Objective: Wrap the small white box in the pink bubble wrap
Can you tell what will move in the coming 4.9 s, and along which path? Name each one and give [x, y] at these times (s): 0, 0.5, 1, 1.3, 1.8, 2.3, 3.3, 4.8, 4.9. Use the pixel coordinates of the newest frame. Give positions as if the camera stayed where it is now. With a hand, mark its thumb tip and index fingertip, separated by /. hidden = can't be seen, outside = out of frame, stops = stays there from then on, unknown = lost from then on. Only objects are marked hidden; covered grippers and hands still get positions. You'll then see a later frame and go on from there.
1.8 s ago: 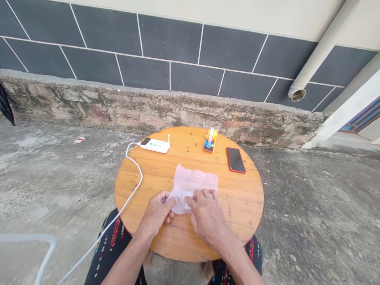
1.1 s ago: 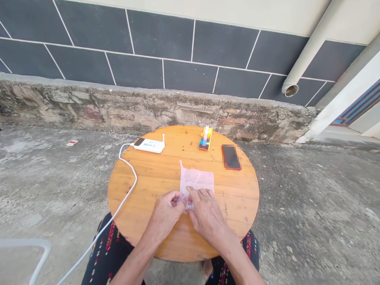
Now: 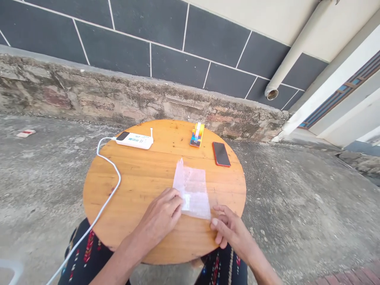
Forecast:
pink bubble wrap: [192, 192] [188, 190] [188, 189] [188, 189] [185, 187] [183, 187] [187, 190] [187, 188] [184, 186]
right hand: [214, 217]/[213, 208] [205, 206]/[205, 210] [200, 199]/[199, 203] [200, 199]/[201, 209] [197, 201]/[201, 206] [196, 205]/[192, 204] [202, 208]/[205, 214] [200, 200]/[201, 208] [199, 200]/[200, 207]

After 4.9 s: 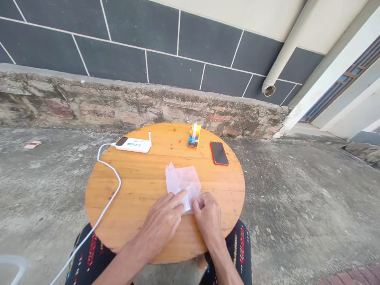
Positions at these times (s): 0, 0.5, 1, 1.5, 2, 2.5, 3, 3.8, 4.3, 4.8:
left hand: [178, 210]/[182, 214] [179, 209]/[187, 212] [176, 208]/[185, 206] [178, 211]/[187, 210] [175, 214]/[183, 208] [181, 209]/[184, 205] [180, 210]/[183, 198] [179, 212]/[188, 202] [180, 211]/[188, 204] [180, 212]/[192, 197]
right hand: [198, 200]/[199, 207] [196, 200]/[196, 209] [193, 208]/[186, 207] [194, 213]/[187, 196] [189, 210]/[181, 197] [194, 215]/[186, 194] [201, 193]/[189, 185] [191, 191]/[189, 196] [190, 188]/[187, 192] [188, 187]/[187, 193]

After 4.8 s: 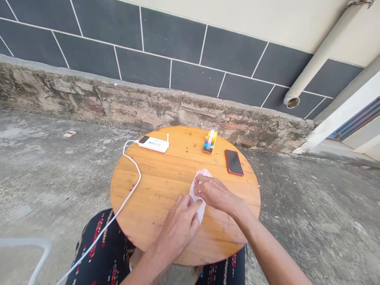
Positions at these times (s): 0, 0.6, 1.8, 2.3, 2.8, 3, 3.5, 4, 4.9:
left hand: [192, 215]/[205, 202] [192, 215]/[202, 211] unknown
right hand: [201, 192]/[199, 198] [212, 183]/[202, 183] unknown

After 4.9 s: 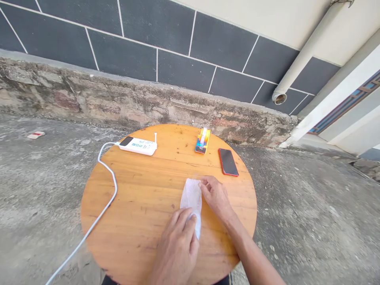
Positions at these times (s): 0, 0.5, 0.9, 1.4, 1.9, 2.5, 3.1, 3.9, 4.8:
left hand: [187, 232]/[200, 220] [187, 229]/[199, 222] [187, 227]/[198, 219] [183, 234]/[197, 216] [184, 231]/[197, 215] [175, 223]/[189, 206] [175, 216]/[194, 210] [176, 213]/[191, 205] [180, 196]/[180, 200]
right hand: [202, 185]/[199, 180] [210, 224]/[201, 215] [200, 241]/[192, 222] [197, 237]/[189, 224] [194, 238]/[188, 223] [191, 235]/[187, 227] [193, 234]/[191, 227] [192, 224]/[192, 215] [189, 220]/[192, 214]

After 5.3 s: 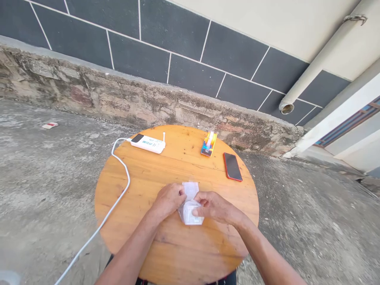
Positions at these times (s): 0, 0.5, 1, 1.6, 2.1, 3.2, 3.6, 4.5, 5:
small white box: [192, 214] [193, 204] [193, 202] [192, 197] [191, 207] [191, 208] stops
left hand: [183, 196]/[182, 201] [181, 194]/[181, 198] [188, 198]/[190, 188] [188, 190]/[192, 192] [188, 198]/[188, 206] [188, 201]/[186, 200] [188, 203]/[186, 200] [188, 205]/[186, 202] [189, 205]/[186, 203]
right hand: [193, 214]/[195, 210] [193, 201]/[194, 204] [189, 190]/[192, 191] [193, 197]/[193, 195] [195, 217]/[197, 199] [204, 196]/[199, 199] [201, 199]/[199, 202] [200, 201]/[199, 203] [197, 196]/[196, 183]

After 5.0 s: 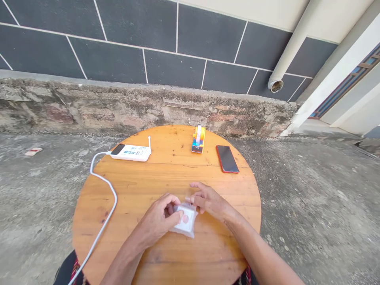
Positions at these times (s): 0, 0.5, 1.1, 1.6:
left hand: [181, 214]/[179, 211] [180, 212]/[178, 212] [176, 231]/[186, 221] [182, 225]/[189, 217]

